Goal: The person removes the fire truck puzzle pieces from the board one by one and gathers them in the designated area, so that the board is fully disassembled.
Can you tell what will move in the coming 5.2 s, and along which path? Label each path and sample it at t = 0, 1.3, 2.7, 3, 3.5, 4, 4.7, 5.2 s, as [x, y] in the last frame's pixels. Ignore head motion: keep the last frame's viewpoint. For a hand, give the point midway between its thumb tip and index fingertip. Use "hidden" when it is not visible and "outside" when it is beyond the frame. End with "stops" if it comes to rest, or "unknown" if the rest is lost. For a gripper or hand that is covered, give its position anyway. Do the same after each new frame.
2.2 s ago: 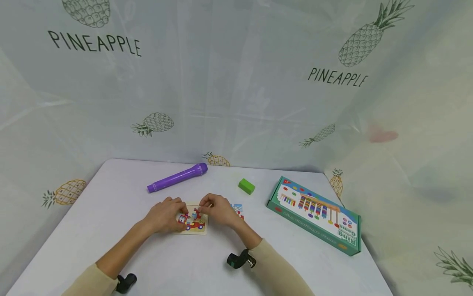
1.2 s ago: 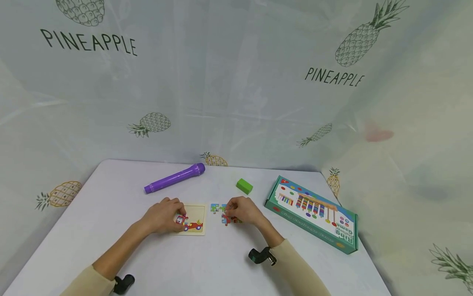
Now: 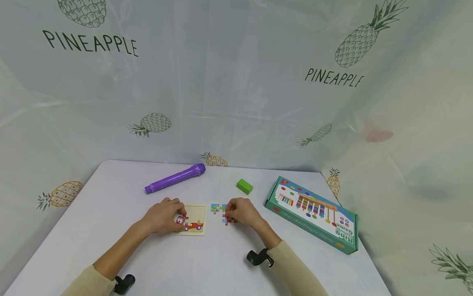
white and red fire truck cab puzzle piece: [180, 219] [180, 219] [181, 219] [180, 220] [180, 221] [184, 220] [207, 215] [214, 219]
right hand: [226, 216] [189, 221] [184, 220] [182, 220] [181, 221] [187, 220] [210, 214] [215, 218]

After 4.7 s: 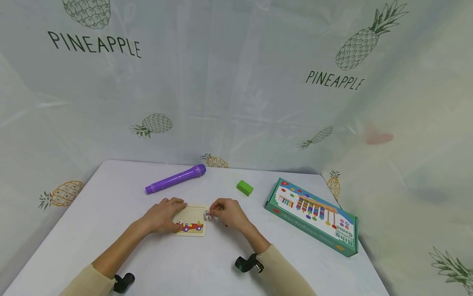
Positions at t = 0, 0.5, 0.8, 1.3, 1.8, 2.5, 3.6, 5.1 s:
right hand: [211, 214] [216, 219] [216, 219] [215, 219] [197, 227] stops

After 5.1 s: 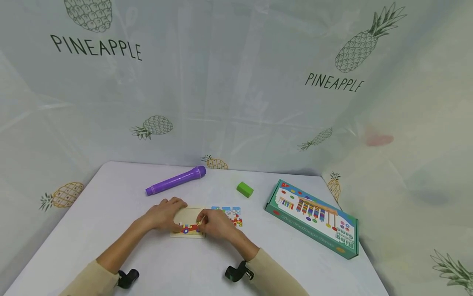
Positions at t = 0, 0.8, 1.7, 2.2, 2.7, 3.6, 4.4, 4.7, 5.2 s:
fire truck rear wheel corner puzzle piece: [198, 229] [199, 228] [202, 226] [218, 224] [238, 233] stops
right hand: [197, 229] [197, 229] [203, 226] [220, 223] [238, 231] [239, 232] [228, 229] [205, 230] [190, 234]

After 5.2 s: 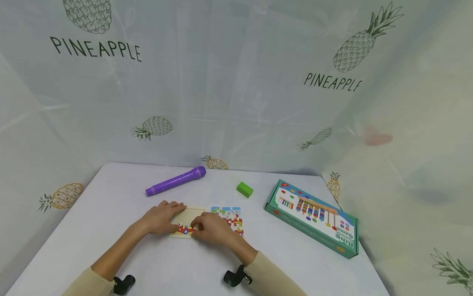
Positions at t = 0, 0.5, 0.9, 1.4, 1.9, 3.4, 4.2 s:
fire truck front wheel edge puzzle piece: [187, 231] [186, 231] [186, 231] [187, 231] [193, 225] [226, 232] [227, 233]
right hand: [190, 234] [189, 234] [189, 233] [188, 230] [195, 226] [227, 231] [228, 231]

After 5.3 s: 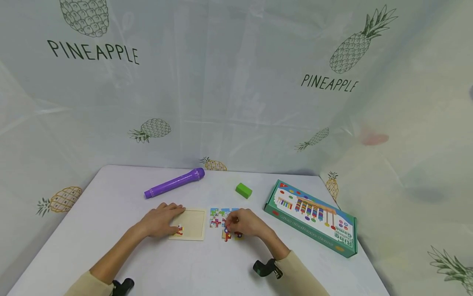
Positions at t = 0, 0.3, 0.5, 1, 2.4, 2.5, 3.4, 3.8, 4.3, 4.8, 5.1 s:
right hand: [227, 231] [227, 232] [227, 232] [226, 232] [228, 235] [228, 235] [230, 223] [221, 219] [182, 229] [177, 231] [180, 228]

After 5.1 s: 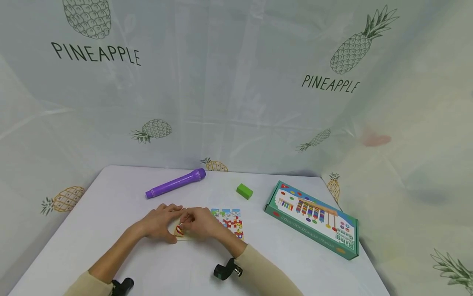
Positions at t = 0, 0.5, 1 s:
fire truck bumper corner puzzle piece: [180, 230] [205, 230] [212, 237]
right hand: [180, 228] [206, 226] [212, 233]

